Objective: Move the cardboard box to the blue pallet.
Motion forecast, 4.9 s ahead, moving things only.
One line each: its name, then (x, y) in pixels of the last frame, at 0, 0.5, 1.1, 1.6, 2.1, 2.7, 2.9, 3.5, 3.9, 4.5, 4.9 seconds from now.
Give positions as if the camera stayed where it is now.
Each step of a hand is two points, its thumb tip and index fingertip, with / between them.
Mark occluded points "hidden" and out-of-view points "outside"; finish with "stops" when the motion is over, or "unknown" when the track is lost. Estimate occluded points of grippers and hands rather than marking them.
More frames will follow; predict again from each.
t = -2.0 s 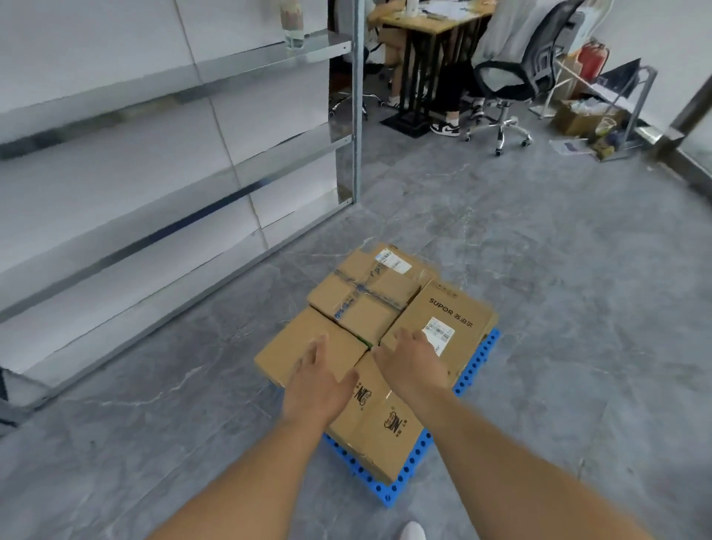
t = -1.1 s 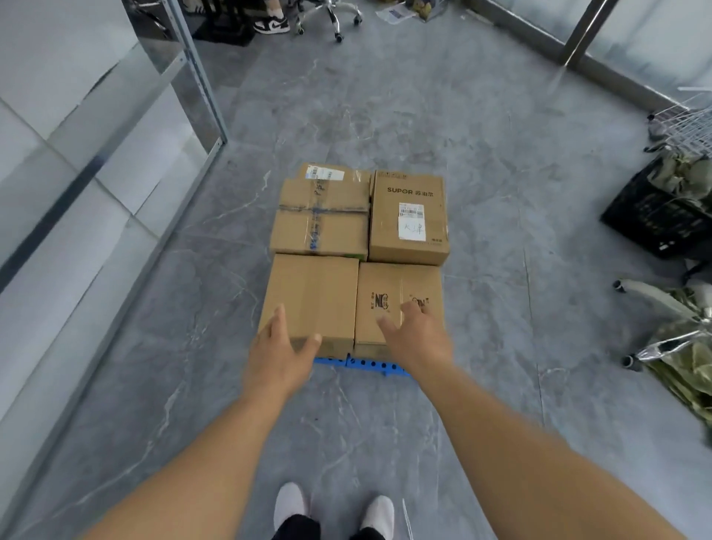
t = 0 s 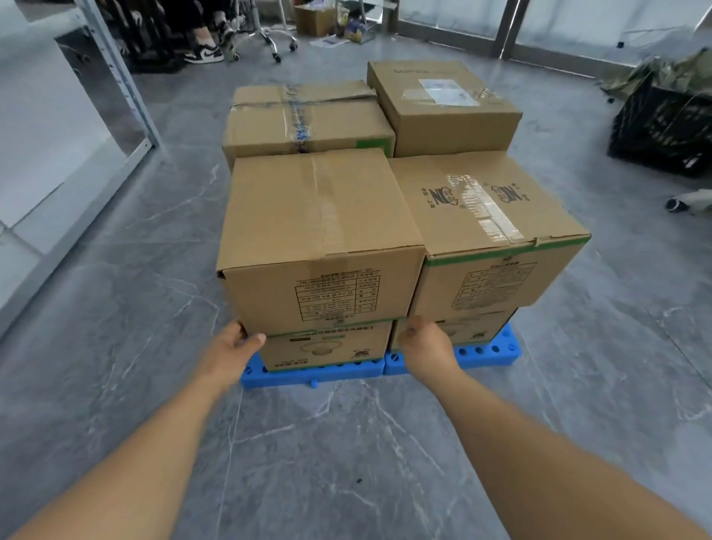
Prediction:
plain-topped cardboard box with clear tape: (319, 236) (316, 243) (314, 240) (309, 242) (302, 241) (302, 241) (302, 241) (302, 241) (302, 241) (302, 241) (287, 236)
cardboard box with green stripe and black logos: (489, 232) (489, 232) (489, 232) (489, 232) (489, 232) (489, 232) (475, 237) (471, 240) (473, 241) stops
left hand: (263, 331)/(259, 316) (252, 324)/(259, 322) (251, 328)/(263, 326) (244, 329)/(260, 323) (251, 333)/(227, 319) (407, 336)/(395, 312) (411, 332)/(394, 305) (406, 319)/(400, 318) (403, 317)/(401, 326) (283, 345)/(254, 332) (262, 341)/(246, 326)
right hand: (409, 333)/(401, 334) (394, 326)/(388, 319) (394, 337)/(387, 322) (385, 317)/(386, 325) (400, 336)/(400, 332) (517, 320)/(519, 313) (518, 321)/(514, 305) (514, 315)/(509, 309) (522, 305)/(516, 303) (510, 313)/(510, 305) (505, 320)/(500, 305)

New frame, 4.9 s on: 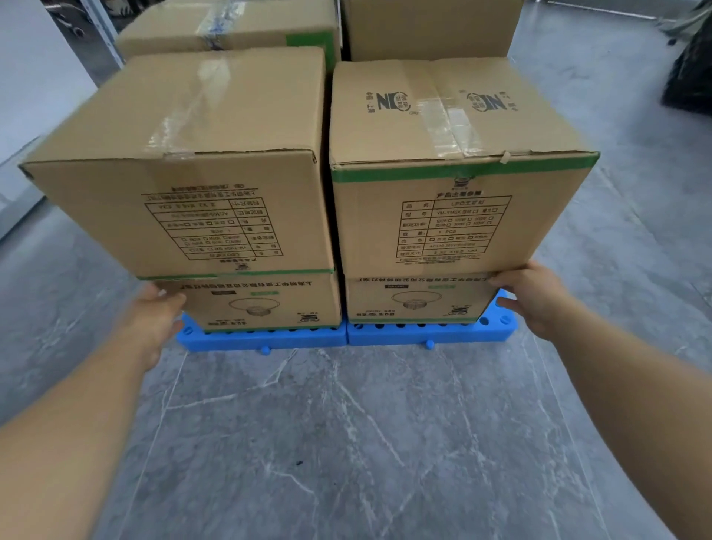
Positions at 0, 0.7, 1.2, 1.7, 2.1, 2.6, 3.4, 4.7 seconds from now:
plain-topped cardboard box with clear tape: (200, 161) (203, 161) (206, 122) stops
cardboard box with green stripe and black logos: (451, 167) (445, 166) (437, 158) stops
left hand: (185, 296)/(173, 279) (186, 297)/(159, 279) (234, 345)/(201, 331) (270, 276)/(204, 264) unknown
right hand: (491, 282)/(487, 263) (492, 282)/(493, 265) (397, 321)/(417, 316) (505, 273)/(556, 300) unknown

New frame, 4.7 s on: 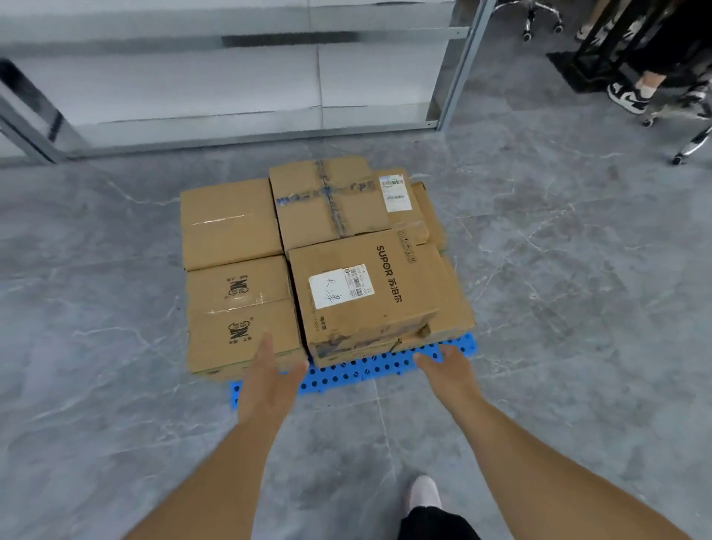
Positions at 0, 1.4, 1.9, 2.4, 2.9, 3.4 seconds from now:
left hand: (302, 359)/(264, 323) (325, 349)/(292, 326) (374, 376)/(376, 373) (409, 353)/(409, 343) (408, 352)/(399, 342) (408, 350)/(398, 339)
right hand: (416, 352)/(435, 343) (461, 310)/(460, 325) (479, 318)/(474, 328) (466, 315)/(465, 310) (463, 318)/(463, 312) (461, 319)/(462, 311)

